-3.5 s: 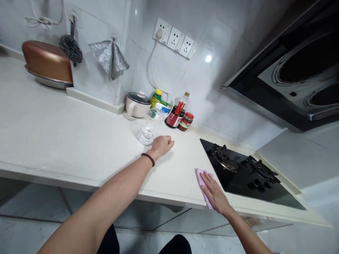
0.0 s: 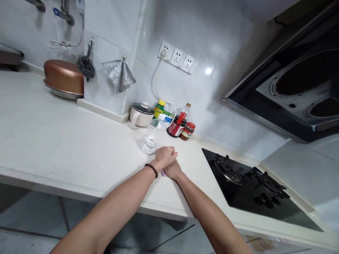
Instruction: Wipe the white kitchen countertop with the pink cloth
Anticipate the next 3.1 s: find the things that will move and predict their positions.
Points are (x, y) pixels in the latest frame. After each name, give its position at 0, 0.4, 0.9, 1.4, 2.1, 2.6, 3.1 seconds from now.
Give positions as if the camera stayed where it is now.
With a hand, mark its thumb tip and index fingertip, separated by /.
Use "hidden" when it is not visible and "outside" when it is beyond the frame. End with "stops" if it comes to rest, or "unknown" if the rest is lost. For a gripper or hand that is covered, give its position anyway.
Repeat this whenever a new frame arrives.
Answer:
pink cloth: (164, 171) (192, 170) (204, 175) (170, 178) (205, 191) (203, 196) (158, 190)
left hand: (175, 153)/(172, 156) (173, 153)/(171, 157) (176, 152)/(174, 156) (177, 152)/(174, 156) (172, 152)/(169, 155) (173, 149)/(171, 153) (172, 147)/(169, 151)
right hand: (161, 162)/(159, 158) (190, 170)/(190, 163) (202, 175)/(202, 168) (166, 173)/(167, 164) (203, 192)/(201, 180) (202, 199)/(198, 184) (153, 200)/(149, 179)

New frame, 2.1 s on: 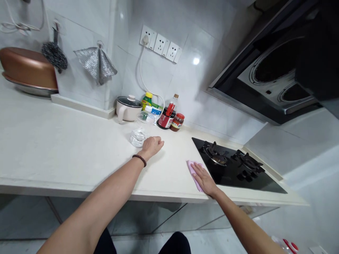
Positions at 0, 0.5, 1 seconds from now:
pink cloth: (194, 174) (193, 179) (150, 178)
right hand: (192, 175)/(190, 165) (191, 181)/(188, 169) (145, 187)/(140, 169)

